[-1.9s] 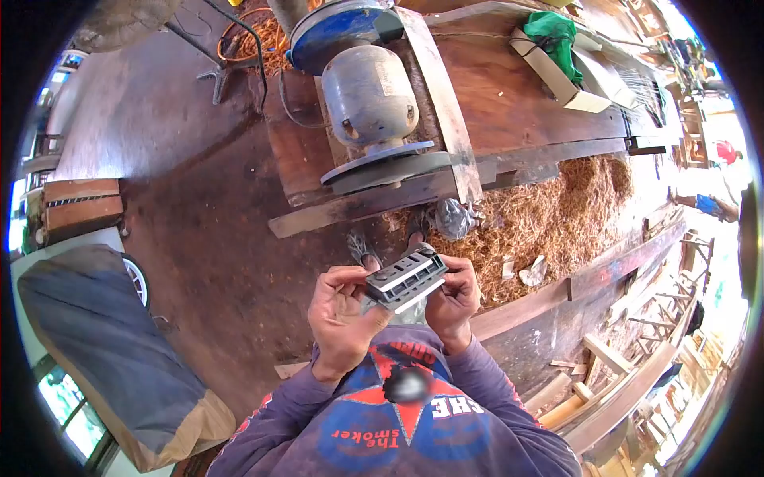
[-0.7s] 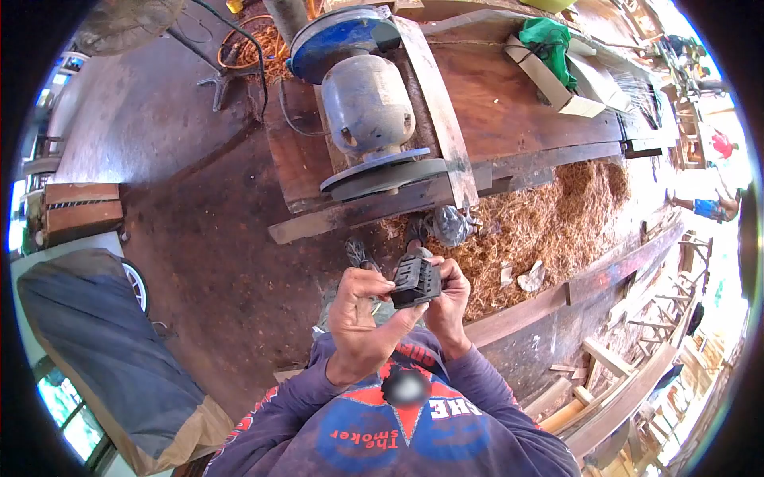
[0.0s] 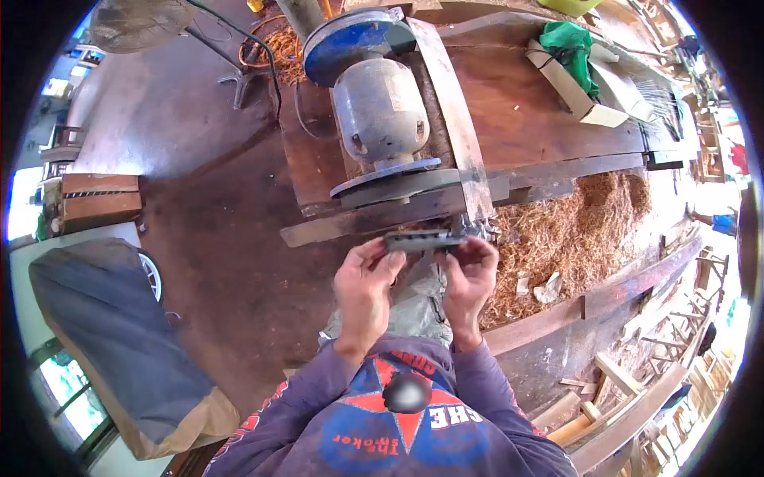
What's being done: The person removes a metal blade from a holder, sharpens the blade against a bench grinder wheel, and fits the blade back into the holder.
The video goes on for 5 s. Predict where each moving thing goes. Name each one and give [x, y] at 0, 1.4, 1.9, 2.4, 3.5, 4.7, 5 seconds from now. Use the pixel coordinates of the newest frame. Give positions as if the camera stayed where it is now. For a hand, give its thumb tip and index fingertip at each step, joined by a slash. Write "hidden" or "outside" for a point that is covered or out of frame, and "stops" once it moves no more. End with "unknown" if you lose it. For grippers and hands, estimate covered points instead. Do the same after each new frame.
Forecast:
gray blade sharpening holder with clamped blade: [424, 242] [425, 201] [427, 200] [421, 202] [429, 199] [414, 204] [407, 206]
left hand: [396, 255]/[386, 240] [395, 213]/[395, 211] [395, 213]/[394, 212] [390, 212]/[386, 216] [396, 212]/[397, 209] [381, 216]/[381, 210] [374, 216]/[373, 218]
right hand: [445, 256]/[469, 239] [449, 208]/[456, 206] [450, 208]/[455, 205] [447, 208]/[452, 209] [452, 205]/[460, 207] [439, 209]/[447, 209] [430, 211]/[442, 214]

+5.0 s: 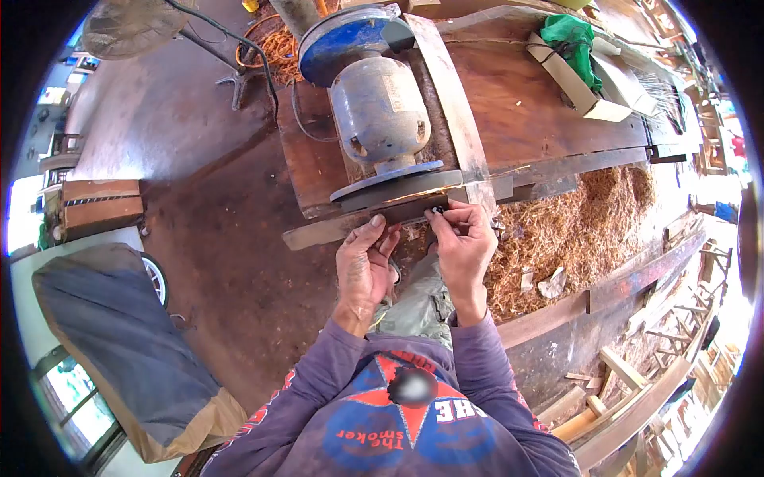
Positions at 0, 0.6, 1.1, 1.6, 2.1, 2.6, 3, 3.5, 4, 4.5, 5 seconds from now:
gray blade sharpening holder with clamped blade: [409, 210] [402, 212] [416, 209] [430, 204] [434, 204] [426, 207] [412, 208] [400, 212] [423, 207] [434, 203] [432, 204]
left hand: [376, 220]/[375, 223] [368, 224]/[369, 217] [381, 221]/[379, 217] [396, 216]/[391, 222] [401, 216]/[397, 218] [389, 216]/[386, 222] [376, 223]/[375, 226] [365, 225]/[368, 222] [388, 219]/[382, 225] [399, 215]/[394, 220] [398, 216]/[393, 221]
right hand: [433, 215]/[446, 217] [425, 217]/[438, 221] [439, 214]/[452, 216] [455, 209]/[464, 214] [458, 209]/[470, 215] [451, 210]/[461, 214] [437, 213]/[449, 217] [427, 217]/[439, 218] [447, 213]/[458, 215] [458, 207]/[469, 214] [457, 208]/[468, 215]

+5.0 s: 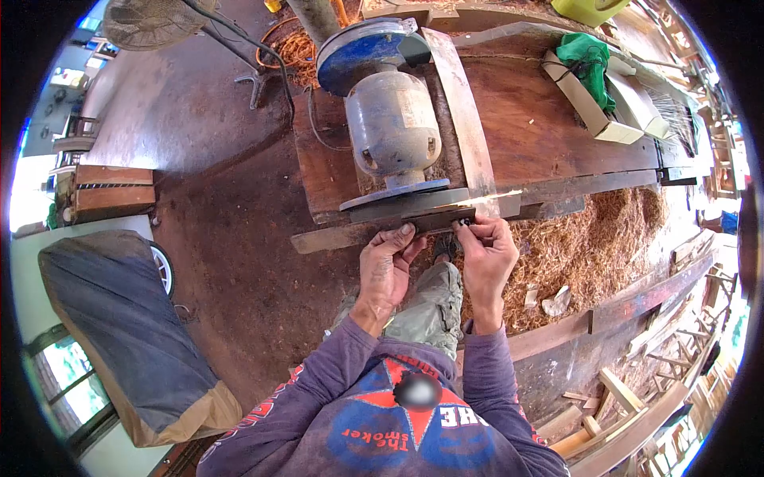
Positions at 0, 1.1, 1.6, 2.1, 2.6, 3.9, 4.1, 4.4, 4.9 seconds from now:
gray blade sharpening holder with clamped blade: [438, 219] [424, 222] [411, 224] [396, 308] [400, 323] [430, 350] [434, 351] [440, 352] [441, 344]
left hand: [404, 229]/[399, 234] [389, 232]/[386, 236] [377, 235]/[377, 234] [357, 318]/[339, 316] [369, 347]/[346, 340] [403, 381]/[381, 375] [408, 385]/[387, 380] [419, 389]/[398, 386] [424, 380]/[405, 373]
right hand: [462, 225]/[472, 232] [447, 229]/[457, 234] [437, 232]/[447, 234] [422, 307]/[438, 317] [417, 315]/[438, 326] [443, 334]/[458, 341] [447, 334]/[461, 341] [443, 334]/[459, 336] [445, 327]/[461, 333]

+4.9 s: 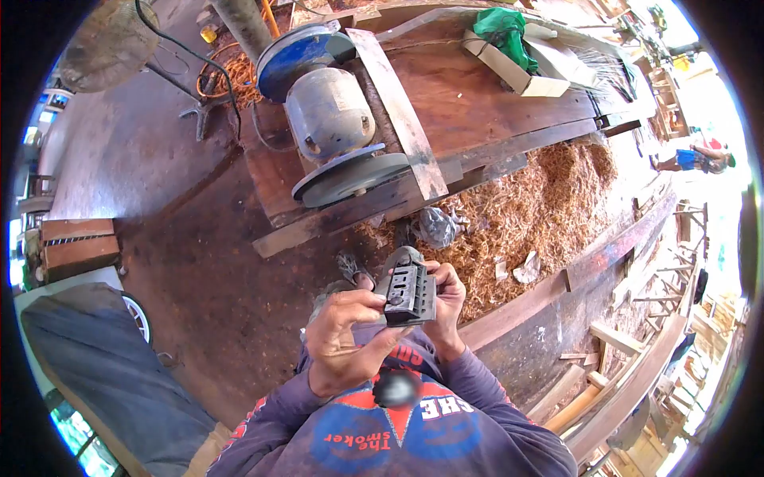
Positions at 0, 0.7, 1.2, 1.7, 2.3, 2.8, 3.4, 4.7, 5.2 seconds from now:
gray blade sharpening holder with clamped blade: [409, 293] [401, 292] [400, 290] [398, 290] [399, 310] [407, 319] [391, 302] [354, 200] [362, 194]
left hand: [401, 328]/[378, 320] [393, 324]/[373, 306] [393, 323]/[371, 306] [389, 323]/[367, 306] [373, 345]/[354, 331] [381, 354]/[364, 345] [368, 335]/[349, 318] [332, 216]/[326, 214] [336, 213]/[330, 212]
right hand: [412, 282]/[429, 286] [406, 290]/[421, 291] [405, 288]/[421, 290] [402, 289]/[418, 289] [407, 293]/[427, 293] [414, 299]/[434, 298] [412, 291]/[427, 292] [382, 203]/[393, 186] [387, 199]/[398, 183]

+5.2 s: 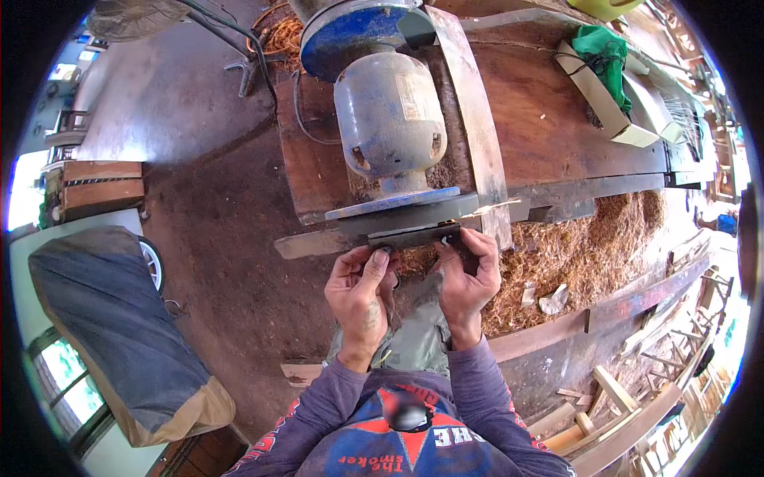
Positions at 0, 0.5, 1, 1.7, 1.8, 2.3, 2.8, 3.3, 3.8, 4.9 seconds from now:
gray blade sharpening holder with clamped blade: [414, 236] [427, 233] [420, 235] [429, 233] [434, 232] [434, 232] [427, 234] [415, 238] [437, 232] [439, 233]
left hand: [377, 255]/[370, 249] [388, 252]/[382, 246] [380, 250]/[374, 246] [387, 250]/[384, 245] [390, 249]/[385, 244] [394, 248]/[389, 244] [383, 250]/[381, 246] [372, 249]/[369, 248] [393, 248]/[392, 246] [395, 247]/[392, 244]
right hand: [443, 246]/[462, 232] [455, 244]/[466, 241] [448, 243]/[462, 243] [456, 243]/[469, 242] [461, 242]/[472, 241] [463, 242]/[471, 239] [455, 244]/[464, 244] [444, 247]/[454, 247] [464, 242]/[475, 242] [464, 242]/[475, 243]

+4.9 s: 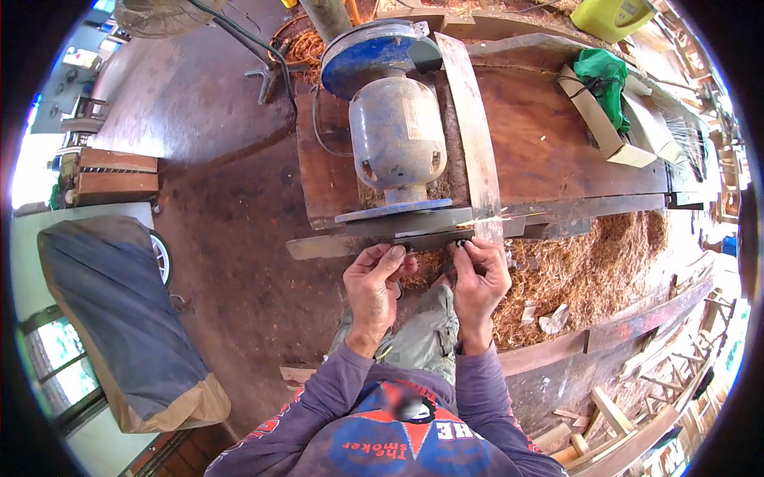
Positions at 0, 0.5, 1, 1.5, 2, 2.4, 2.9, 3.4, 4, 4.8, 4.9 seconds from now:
gray blade sharpening holder with clamped blade: [434, 240] [423, 240] [412, 242] [406, 243] [431, 241] [439, 239] [436, 239] [419, 242] [401, 244] [434, 240] [436, 240]
left hand: [395, 250]/[393, 247] [384, 253]/[383, 250] [374, 253]/[373, 251] [366, 253]/[367, 252] [395, 250]/[392, 250] [402, 248]/[401, 249] [396, 249]/[396, 248] [379, 251]/[381, 251] [366, 252]/[367, 250] [395, 249]/[395, 250] [398, 250]/[398, 249]
right hand: [458, 249]/[467, 250] [451, 251]/[458, 249] [439, 252]/[448, 252] [431, 253]/[441, 256] [457, 251]/[465, 251] [466, 248]/[474, 247] [462, 248]/[470, 248] [446, 252]/[455, 252] [430, 255]/[438, 254] [459, 250]/[469, 251] [462, 249]/[472, 251]

